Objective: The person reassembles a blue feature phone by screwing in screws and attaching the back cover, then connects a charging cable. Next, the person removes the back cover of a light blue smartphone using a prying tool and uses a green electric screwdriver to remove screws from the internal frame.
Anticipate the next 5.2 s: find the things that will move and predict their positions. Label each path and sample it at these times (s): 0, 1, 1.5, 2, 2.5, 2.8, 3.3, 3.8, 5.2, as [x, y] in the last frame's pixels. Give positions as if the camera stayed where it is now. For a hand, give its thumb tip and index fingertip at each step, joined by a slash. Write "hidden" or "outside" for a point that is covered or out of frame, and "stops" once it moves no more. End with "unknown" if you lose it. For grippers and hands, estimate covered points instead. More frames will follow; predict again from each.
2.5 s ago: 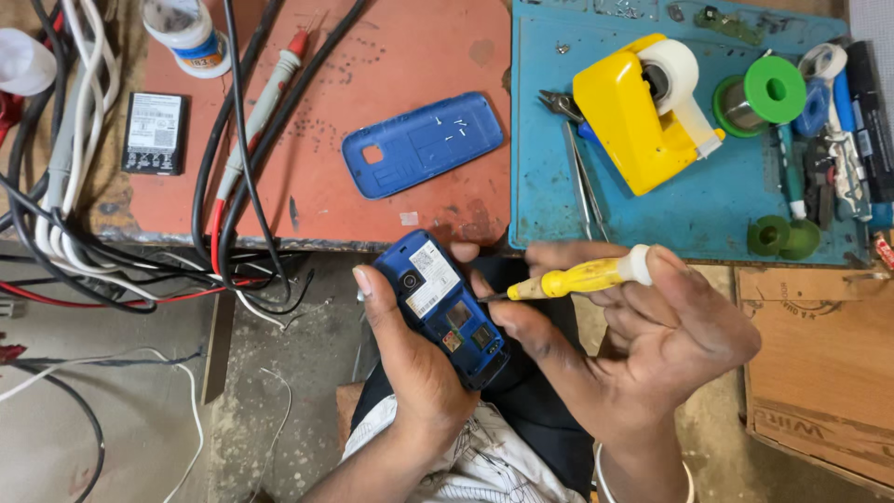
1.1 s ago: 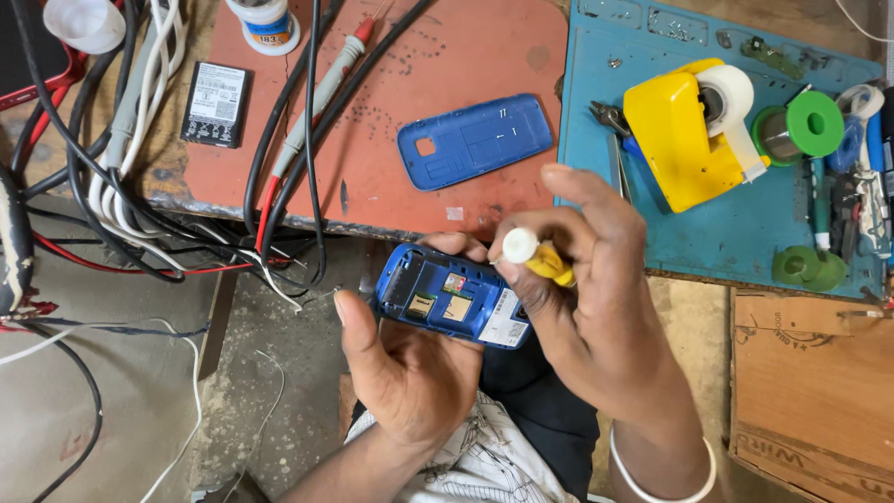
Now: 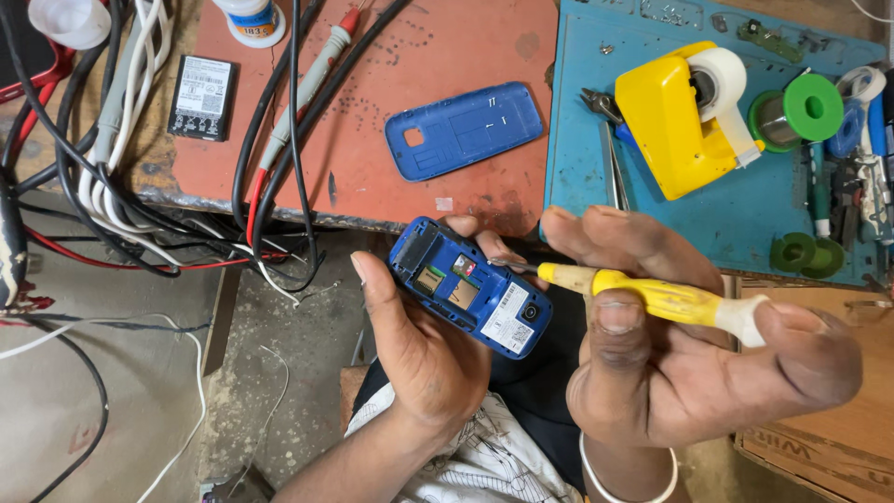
blue feature phone: [468, 288] [443, 284] [424, 288] [432, 298] [421, 295] [419, 296] [415, 302] [455, 313] [465, 337]
yellow screwdriver: [643, 295] [581, 272] [559, 305] [566, 313] [554, 312] [554, 305] [727, 213] [517, 123] [512, 120]
left hand: [349, 262]/[465, 230] [355, 280]/[446, 227] [373, 320]/[433, 247] [382, 333]/[443, 253] [371, 326]/[431, 254] [370, 329]/[433, 255] [456, 292]/[453, 265] [402, 312]/[375, 254] [403, 262]/[463, 251]
right hand: [623, 292]/[739, 309] [562, 278]/[648, 250] [543, 334]/[587, 294] [556, 302]/[595, 264] [536, 319]/[584, 264] [537, 329]/[597, 276] [591, 195]/[679, 123] [512, 119]/[496, 12] [515, 104]/[483, 13]

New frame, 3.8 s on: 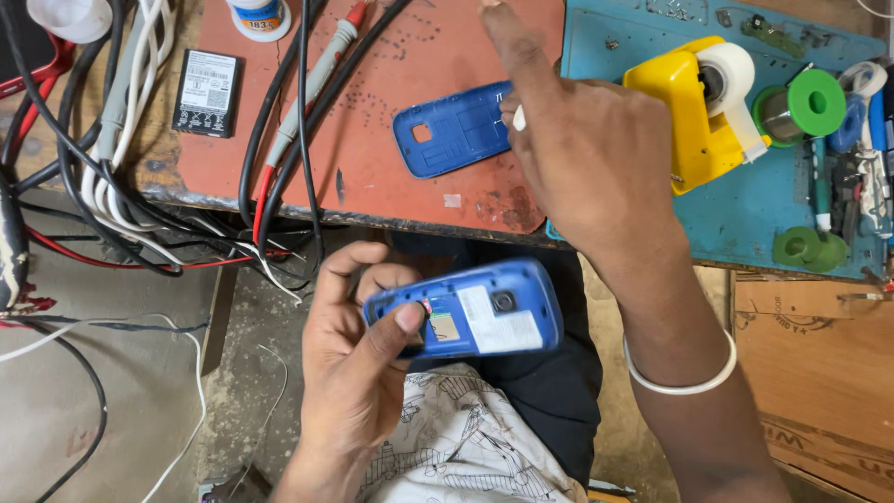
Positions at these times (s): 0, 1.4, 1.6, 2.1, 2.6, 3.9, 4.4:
blue feature phone: [461, 310] [472, 334] [473, 336] [470, 338] [465, 335] [471, 333] [476, 339]
yellow screwdriver: [521, 119] [516, 117] [507, 130] [545, 108] [502, 132] [519, 107] [492, 105]
left hand: [409, 310]/[379, 252] [408, 260]/[469, 248] [414, 264]/[471, 254] [415, 265]/[469, 258] [405, 263]/[460, 256] [413, 261]/[467, 252] [419, 267]/[468, 258]
right hand: [516, 115]/[502, 7] [519, 100]/[489, 8] [524, 111]/[460, 29] [527, 113]/[489, 2] [509, 124]/[462, 30] [505, 111]/outside [498, 104]/outside

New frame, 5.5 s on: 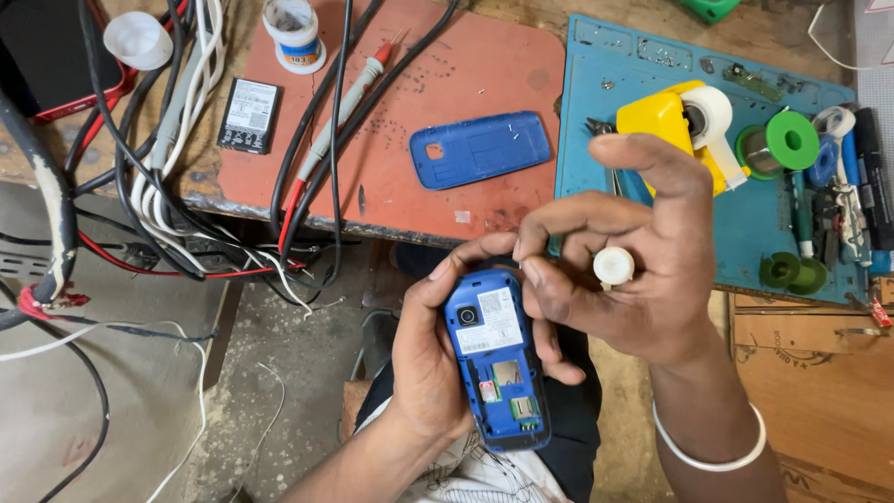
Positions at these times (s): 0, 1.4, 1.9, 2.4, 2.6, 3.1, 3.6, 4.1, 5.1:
blue feature phone: [497, 358] [500, 357] [502, 357] [488, 338] [467, 327] [448, 308] [443, 306] [445, 306] [474, 343]
yellow screwdriver: [612, 267] [721, 313] [665, 325] [602, 303] [600, 302] [561, 319] [563, 312] [556, 317] [460, 27]
left hand: [437, 266]/[509, 246] [444, 262]/[527, 275] [451, 267]/[524, 281] [428, 276]/[494, 267] [428, 295]/[482, 270] [451, 312]/[465, 273] [449, 311]/[464, 272] [449, 307]/[463, 275] [433, 282]/[471, 273]
right hand: [543, 267]/[614, 152] [749, 338]/[754, 298] [735, 353]/[768, 335] [587, 281]/[631, 250] [618, 312]/[668, 268] [586, 308]/[586, 288] [555, 326]/[572, 289] [538, 338]/[554, 300] [489, 78]/[484, 13]

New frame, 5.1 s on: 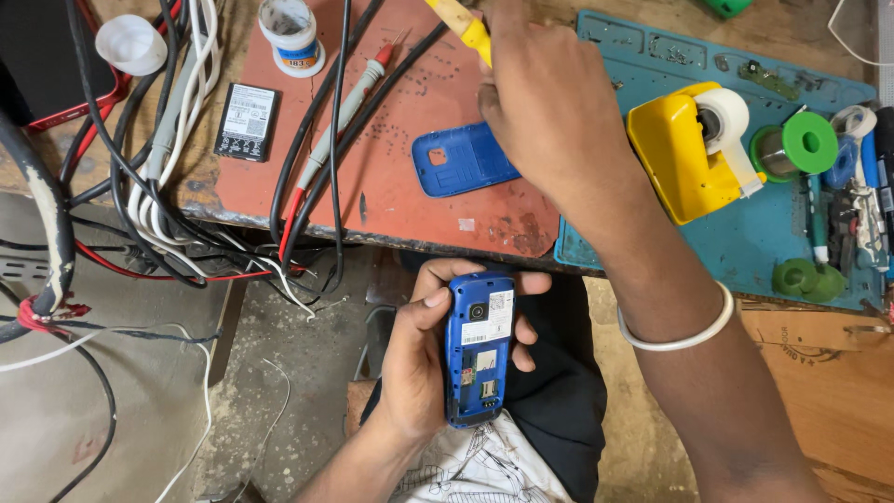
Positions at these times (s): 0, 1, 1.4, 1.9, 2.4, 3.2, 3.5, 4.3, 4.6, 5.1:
blue feature phone: [478, 349] [513, 382] [512, 380] [502, 371] [506, 376] [508, 374] [488, 355] [479, 347] [477, 334] [478, 329]
yellow screwdriver: [464, 24] [725, 278] [710, 307] [710, 323] [661, 334] [634, 348] [615, 343] [601, 326] [602, 331] [601, 334]
left hand: [436, 287]/[475, 277] [507, 298]/[552, 302] [505, 295]/[556, 291] [484, 277]/[541, 286] [495, 281]/[552, 289] [495, 284]/[549, 288] [471, 284]/[516, 277] [463, 331]/[506, 246] [465, 330]/[501, 242] [487, 345]/[503, 253]
right hand: [494, 76]/[489, 10] [571, 314]/[633, 279] [570, 313]/[633, 286] [682, 329]/[728, 313] [635, 347]/[714, 346] [599, 323]/[691, 284] [616, 346]/[677, 328] [628, 315]/[677, 284] [630, 324]/[659, 302] [588, 343]/[628, 295]

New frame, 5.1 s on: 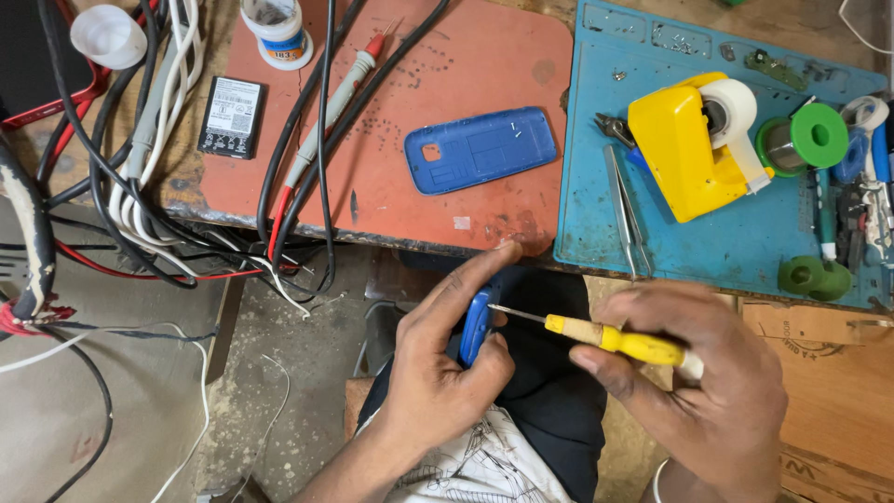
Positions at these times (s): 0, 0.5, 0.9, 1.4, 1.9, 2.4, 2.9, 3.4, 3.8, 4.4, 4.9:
blue feature phone: [475, 328] [438, 316] [422, 302] [428, 343] [509, 361] [514, 366] [483, 344] [470, 337] [472, 334] [467, 336] [461, 335]
yellow screwdriver: [601, 335] [558, 359] [591, 104] [574, 92] [732, 293] [738, 329] [642, 281] [590, 317] [591, 321] [599, 338] [587, 341]
left hand: [484, 345]/[501, 251] [453, 322]/[458, 246] [386, 307]/[326, 276] [453, 351]/[420, 252] [526, 362]/[516, 247] [531, 367]/[527, 247] [421, 297]/[506, 256] [420, 295]/[487, 267] [438, 313]/[490, 271] [482, 362]/[497, 291] [477, 355]/[491, 289]
right hand: [587, 344]/[629, 294] [570, 336]/[609, 341] [533, 146]/[588, 139] [552, 117]/[575, 116] [559, 287]/[630, 292] [561, 299]/[640, 305] [681, 319]/[651, 285] [592, 329]/[626, 297] [592, 334]/[622, 301] [589, 351]/[613, 318] [574, 362]/[602, 314]

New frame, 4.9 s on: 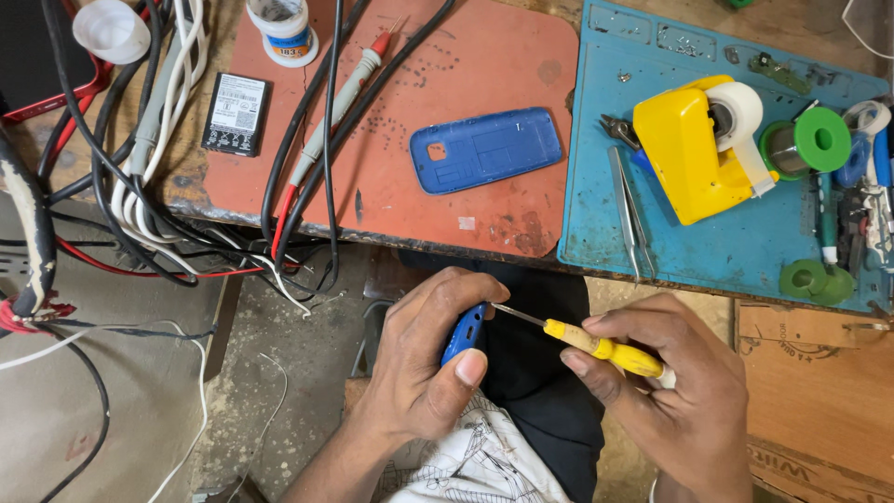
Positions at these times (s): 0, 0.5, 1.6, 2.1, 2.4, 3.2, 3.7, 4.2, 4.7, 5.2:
blue feature phone: [464, 335] [462, 336] [456, 339] [133, 425] [372, 333] [458, 346] [468, 342] [494, 364] [523, 363] [530, 389]
yellow screwdriver: [590, 342] [587, 342] [566, 357] [696, 285] [583, 114] [482, 84] [465, 81] [659, 158] [670, 335] [744, 371]
left hand: [480, 356]/[494, 290] [479, 355]/[492, 293] [485, 338]/[468, 295] outside [285, 307]/[364, 244] [410, 292]/[478, 251] [421, 286]/[487, 248] [462, 292]/[510, 244] [504, 300]/[547, 254] [530, 325]/[571, 270]
right hand: [576, 364]/[604, 316] [583, 347]/[597, 324] [549, 371]/[568, 339] [614, 277]/[662, 293] [542, 129]/[590, 125] [519, 121]/[527, 93] [511, 129]/[519, 85] [582, 214]/[611, 185] [577, 298]/[616, 297] [587, 328]/[677, 327]

